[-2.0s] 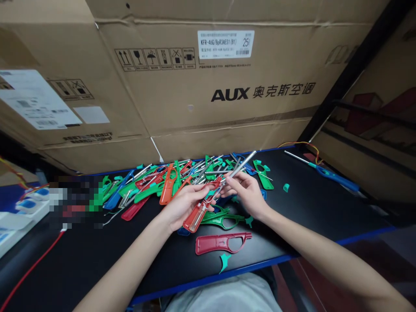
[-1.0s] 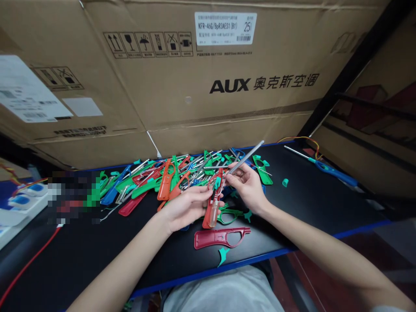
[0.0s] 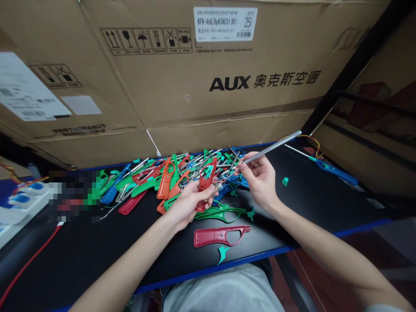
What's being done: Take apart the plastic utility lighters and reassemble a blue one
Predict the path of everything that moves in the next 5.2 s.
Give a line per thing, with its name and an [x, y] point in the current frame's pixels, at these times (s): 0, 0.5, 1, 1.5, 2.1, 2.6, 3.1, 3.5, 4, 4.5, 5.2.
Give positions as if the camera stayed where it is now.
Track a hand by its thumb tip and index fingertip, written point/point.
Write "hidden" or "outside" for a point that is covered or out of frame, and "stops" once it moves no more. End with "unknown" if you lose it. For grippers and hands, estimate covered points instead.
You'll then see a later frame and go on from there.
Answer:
red-orange lighter shell half: [205, 185] [204, 181] [198, 178] [195, 178] [190, 175] [188, 172] [192, 177] [183, 186] stops
metal lighter tube with clear fuel tank: [254, 158] [258, 154] [252, 156] [241, 162] [241, 160] [236, 164] [229, 165] [230, 167] [230, 167] [230, 167] hidden
dark red lighter shell half: [218, 236] [218, 236] [218, 236] [218, 236] [218, 236] [218, 236] [218, 236] [218, 236] [219, 217] [221, 215] [211, 226]
green lighter shell half: [216, 212] [216, 212] [216, 212] [216, 212] [216, 212] [216, 212] [216, 212] [216, 212] [224, 203] [228, 200] [213, 206]
green lighter trigger: [222, 251] [222, 251] [222, 251] [222, 251] [222, 251] [222, 251] [222, 251] [222, 251] [218, 228] stops
blue utility lighter: [328, 168] [328, 168] [328, 168] [328, 168] [328, 168] [328, 168] [328, 168] [328, 168] [326, 168] [304, 148] [217, 185]
left hand: [220, 187]/[218, 184] [220, 187]/[215, 185] [213, 183]/[209, 177] [214, 184]/[206, 180] [204, 176]/[186, 159] [193, 174]/[193, 174] [197, 181]/[190, 173] [224, 223]/[224, 197] [226, 224]/[227, 205] [226, 219]/[227, 206] [224, 205]/[219, 181]
right hand: [239, 164]/[245, 161] [248, 155]/[255, 154] [242, 160]/[247, 156] [234, 168]/[237, 163] [236, 164]/[239, 160] [230, 167]/[233, 164] [232, 165]/[236, 173] [284, 147]/[288, 145] [289, 156]/[290, 154] [288, 138]/[287, 135] [246, 145]/[249, 147]

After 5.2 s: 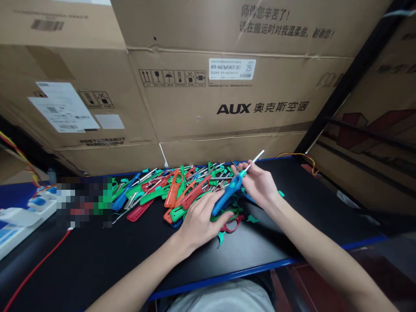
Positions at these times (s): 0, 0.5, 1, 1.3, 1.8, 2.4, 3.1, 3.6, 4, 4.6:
green lighter shell half: [222, 213] [214, 217] stops
blue utility lighter: [233, 186] [182, 163] [187, 167] [193, 172] [207, 177] [224, 185] [208, 174] [141, 182] [189, 198] [187, 209]
small purple-handled screwdriver: hidden hidden hidden [263, 164] [242, 169] [243, 173] [247, 174] [255, 170] [251, 171] [240, 181]
left hand: [229, 214]/[225, 192] [188, 174]/[186, 174] [194, 181]/[189, 182] [196, 183]/[193, 187] [201, 186]/[210, 186] [223, 203]/[218, 188] [193, 185]/[187, 175] [135, 154]/[144, 161] [192, 176]/[184, 195] [202, 204]/[198, 196]
right hand: [248, 161]/[251, 162] [247, 170]/[243, 169] [253, 178]/[253, 176] [257, 162]/[255, 160] [234, 168]/[231, 172] [231, 176]/[237, 183] [237, 172]/[237, 180] [246, 167]/[239, 176] [255, 163]/[241, 174] [237, 185]/[237, 180]

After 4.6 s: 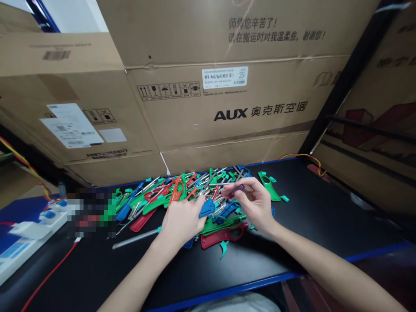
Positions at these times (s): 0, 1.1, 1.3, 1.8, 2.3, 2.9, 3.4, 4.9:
small purple-handled screwdriver: [239, 188] [233, 220] [228, 222] [223, 218] [222, 219] [223, 222] [221, 235] [223, 247]
left hand: [203, 212]/[200, 203] [201, 217]/[202, 207] [199, 218]/[202, 207] [201, 219]/[205, 207] [205, 219]/[206, 210] [202, 219]/[205, 209] stops
right hand: [235, 192]/[236, 187] [230, 228]/[240, 216] [223, 230]/[230, 220] [231, 220]/[217, 225] [227, 220]/[217, 215] [229, 245]/[214, 236] [224, 266]/[214, 269] [232, 276]/[219, 272]

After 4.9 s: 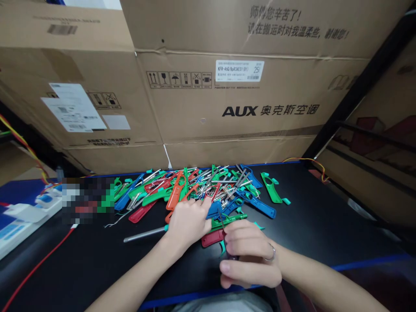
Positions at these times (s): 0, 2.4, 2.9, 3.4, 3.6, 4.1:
small purple-handled screwdriver: [228, 245] [228, 235] [229, 245] [229, 248] [226, 233] [226, 232]
right hand: [237, 275]/[224, 270] [221, 254]/[219, 261] [231, 263]/[226, 267] [228, 264]/[224, 264] [238, 253]/[227, 254] [237, 253]/[223, 251]

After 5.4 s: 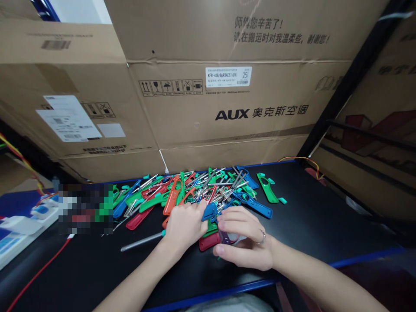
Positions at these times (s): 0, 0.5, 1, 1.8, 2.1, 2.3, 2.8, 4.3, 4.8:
blue utility lighter: [187, 223] [185, 222] [182, 219] [201, 218] [205, 218] [210, 209] [228, 191] [225, 195] [231, 189]
small purple-handled screwdriver: [224, 236] [257, 172] hidden hidden hidden hidden hidden hidden hidden
left hand: [202, 216]/[202, 208] [197, 216]/[198, 208] [196, 211]/[196, 202] [223, 236]/[223, 244] [226, 242]/[226, 254] [219, 229]/[233, 232] [215, 216]/[223, 216] [212, 214]/[213, 224] [208, 206]/[207, 216]
right hand: [225, 246]/[217, 249] [250, 173]/[247, 167] [250, 170]/[246, 169] [214, 209]/[206, 221] [211, 231]/[203, 221] [215, 215]/[206, 207] [232, 181]/[225, 180] [232, 196]/[225, 180] [239, 195]/[235, 177]

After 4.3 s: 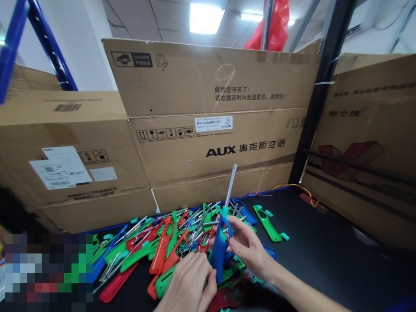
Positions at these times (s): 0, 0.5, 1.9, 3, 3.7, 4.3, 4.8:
blue utility lighter: [222, 239] [227, 233] [232, 238] [234, 238] [237, 234] [229, 238] [215, 244]
left hand: [208, 267]/[211, 282] [204, 255]/[204, 270] [193, 243]/[194, 248] [192, 243]/[193, 247] [187, 236]/[187, 241] [146, 258]/[142, 264] [157, 233]/[159, 236]
right hand: [229, 241]/[221, 220] [235, 240]/[230, 217] [229, 222]/[221, 238] [231, 217]/[227, 240] [229, 218]/[226, 226] [227, 220]/[219, 226] [222, 234]/[220, 230]

